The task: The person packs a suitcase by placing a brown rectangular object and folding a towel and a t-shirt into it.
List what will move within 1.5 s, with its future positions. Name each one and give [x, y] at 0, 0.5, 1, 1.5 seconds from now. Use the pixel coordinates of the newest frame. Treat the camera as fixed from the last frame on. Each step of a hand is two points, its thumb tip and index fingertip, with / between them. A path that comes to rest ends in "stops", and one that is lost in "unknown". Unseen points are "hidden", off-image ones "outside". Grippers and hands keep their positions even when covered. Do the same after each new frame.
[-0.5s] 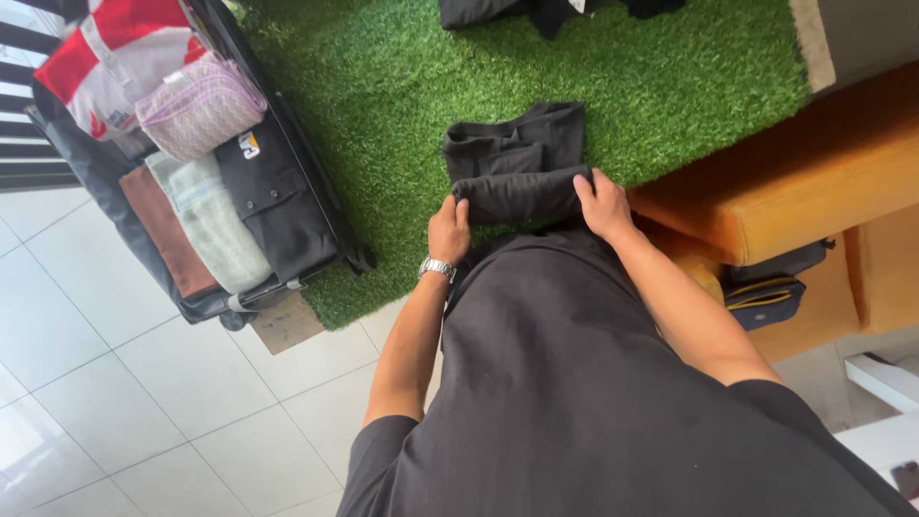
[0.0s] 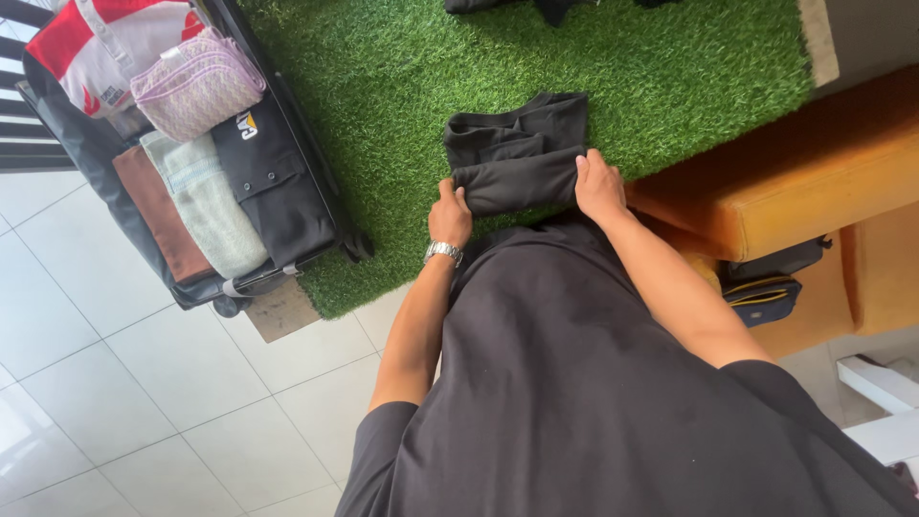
left hand: [459, 186]/[453, 183] [514, 218]/[515, 168] [501, 211]/[502, 157] [486, 206]/[503, 180]
right hand: [578, 158]/[584, 160] [531, 216]/[524, 166] [539, 210]/[523, 154] [566, 182]/[537, 164]

